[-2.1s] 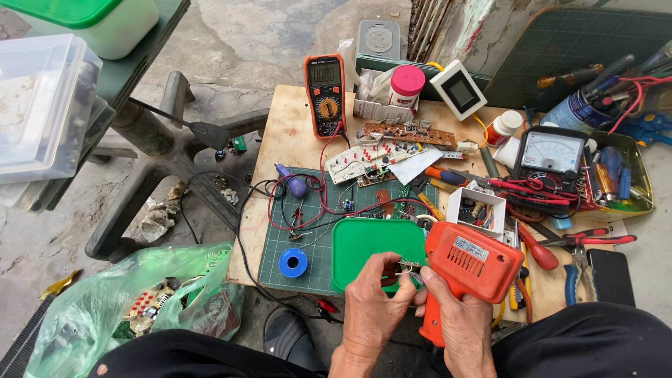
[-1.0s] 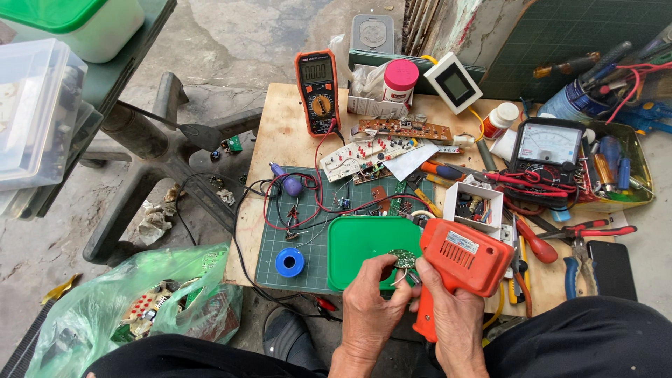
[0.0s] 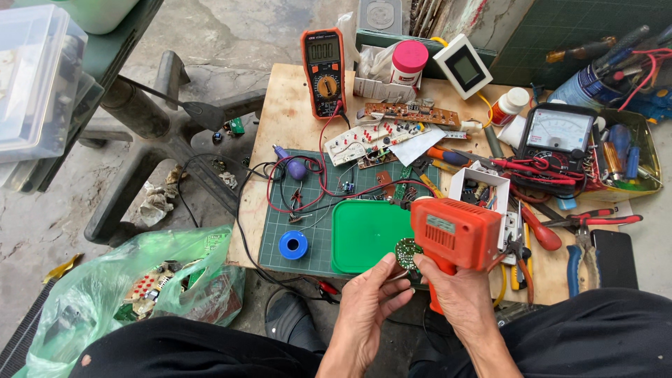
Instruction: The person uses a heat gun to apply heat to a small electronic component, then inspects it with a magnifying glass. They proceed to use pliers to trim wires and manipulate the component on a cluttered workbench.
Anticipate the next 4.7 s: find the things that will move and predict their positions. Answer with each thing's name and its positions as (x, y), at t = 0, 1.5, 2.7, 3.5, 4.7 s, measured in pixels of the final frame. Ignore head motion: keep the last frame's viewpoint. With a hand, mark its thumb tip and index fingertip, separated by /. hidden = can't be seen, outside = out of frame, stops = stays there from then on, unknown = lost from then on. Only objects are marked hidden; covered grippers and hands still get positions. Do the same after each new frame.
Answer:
orange soldering gun: (455, 236) (487, 252) (470, 291) stops
small round green circuit board: (408, 253) (394, 235) (378, 224) stops
left hand: (390, 256)/(404, 260) (385, 245)/(399, 243) (367, 231)/(388, 228) stops
right hand: (418, 255)/(426, 252) (446, 266)/(446, 269) (429, 307)/(441, 273) (429, 311)/(431, 305) (430, 307)/(433, 300)

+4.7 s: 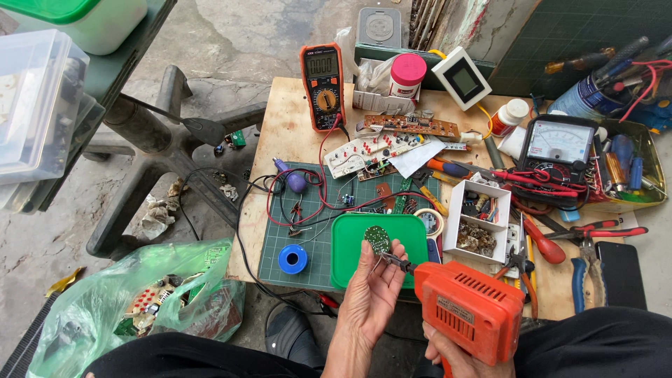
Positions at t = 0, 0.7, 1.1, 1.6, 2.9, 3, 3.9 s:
orange soldering gun: (470, 310) (470, 308) (470, 309) (484, 312) (474, 250) (472, 251) (465, 255)
small round green circuit board: (377, 240) (378, 241) (378, 241) (378, 241) (435, 276) (430, 279) (425, 296)
left hand: (366, 245)/(386, 243) (368, 246)/(386, 242) (368, 246)/(385, 245) (367, 244)/(387, 243) (427, 292)/(416, 279) (429, 296)/(419, 260) (412, 299)/(420, 281)
right hand: (428, 324)/(431, 316) (428, 324)/(429, 321) (428, 325)/(433, 312) (434, 324)/(439, 323) (447, 268)/(439, 249) (442, 271)/(438, 251) (430, 280)/(422, 263)

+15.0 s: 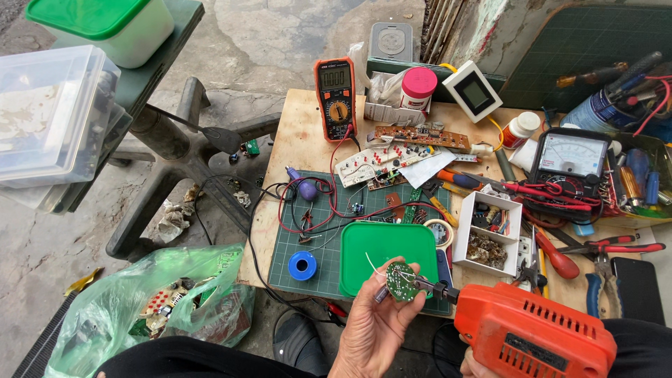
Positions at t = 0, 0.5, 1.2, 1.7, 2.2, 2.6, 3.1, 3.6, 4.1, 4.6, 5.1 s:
orange soldering gun: hidden hidden (535, 310) (514, 283) (513, 284) (516, 286) (518, 286) (509, 293) (518, 288) (520, 285) (510, 287)
small round green circuit board: (402, 281) (399, 279) (425, 280) (439, 291) (439, 293) (444, 301) (444, 305) (438, 313) (443, 304) (443, 295) (440, 296)
left hand: (384, 273)/(401, 262) (383, 271)/(396, 257) (419, 287)/(413, 265) (435, 297)/(429, 281) (429, 293)/(431, 282) (433, 298)/(434, 293) (435, 302)/(436, 295) (428, 310)/(433, 299) (424, 307)/(428, 295) (428, 300)/(429, 293) (423, 300)/(425, 293)

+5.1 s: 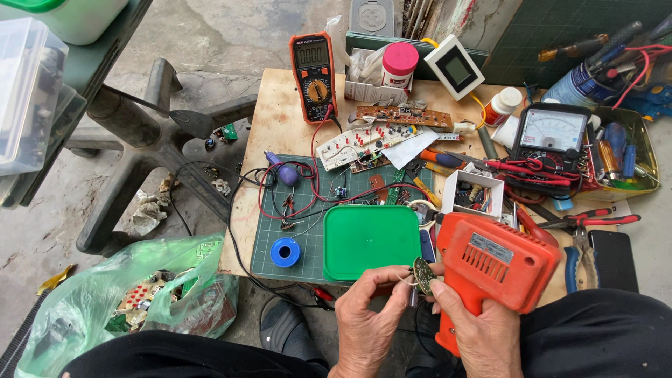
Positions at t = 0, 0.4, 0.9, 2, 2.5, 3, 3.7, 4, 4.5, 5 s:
orange soldering gun: (491, 264) (490, 262) (490, 261) (493, 258) (490, 257) (473, 256) (481, 263) stops
small round green circuit board: (422, 276) (423, 277) (425, 278) (431, 276) (434, 274) (438, 277) (430, 283) (429, 284) (427, 289) (428, 289)
left hand: (405, 281)/(407, 274) (406, 282)/(410, 275) (410, 284)/(410, 283) (417, 290)/(419, 279) (424, 298)/(423, 278) (428, 298)/(428, 282) (413, 293)/(418, 287) (413, 293)/(415, 288) (410, 301)/(415, 295) (413, 300)/(414, 296)
right hand: (437, 284)/(439, 266) (437, 283)/(439, 265) (439, 285)/(440, 266) (444, 279)/(455, 278) (447, 279)/(449, 265) (451, 283)/(446, 274) (443, 287)/(446, 277) (441, 288)/(443, 275) (439, 289)/(438, 278) (439, 291)/(439, 281)

